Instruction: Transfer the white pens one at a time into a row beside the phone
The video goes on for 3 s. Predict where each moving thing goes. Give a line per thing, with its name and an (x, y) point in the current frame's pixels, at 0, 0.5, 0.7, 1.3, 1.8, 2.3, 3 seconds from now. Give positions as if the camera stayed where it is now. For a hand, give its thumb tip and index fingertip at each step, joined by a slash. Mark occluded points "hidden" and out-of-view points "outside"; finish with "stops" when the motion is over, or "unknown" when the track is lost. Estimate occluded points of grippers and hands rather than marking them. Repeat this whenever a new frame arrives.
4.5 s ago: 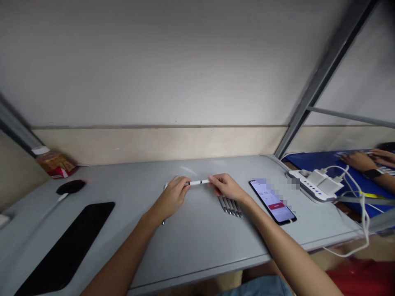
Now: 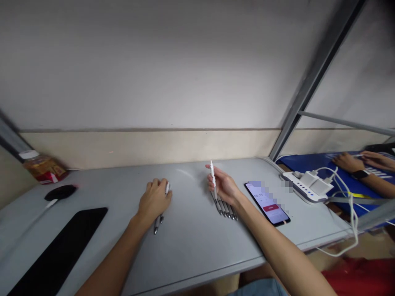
white pen with gray grip: (214, 180) (209, 196) (210, 197) stops
white pen with gray grip: (165, 202) (165, 203) (164, 203) (165, 204) (172, 199) (192, 192) (198, 185)
left hand: (169, 190)/(168, 187) (170, 191)/(167, 187) (170, 190)/(167, 186) (170, 191)/(166, 190) (177, 193)/(172, 196) (194, 194)/(194, 195) (189, 189)/(192, 190)
right hand: (214, 171)/(209, 168) (203, 188)/(204, 186) (203, 194)/(204, 184) (205, 203)/(206, 186) (213, 174)/(213, 172) (200, 187)/(199, 187) (210, 176)/(213, 191)

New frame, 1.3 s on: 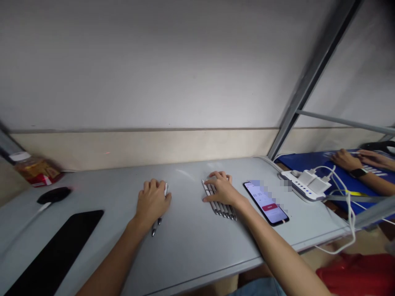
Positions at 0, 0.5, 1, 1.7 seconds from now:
white pen with gray grip: (163, 204) (170, 200) (191, 192) (196, 185)
left hand: (169, 192)/(164, 190) (175, 193)/(171, 196) (193, 194)/(193, 195) (187, 189)/(190, 190)
right hand: (204, 202)/(205, 185) (212, 173)/(211, 171) (199, 187)/(198, 187) (209, 176)/(212, 191)

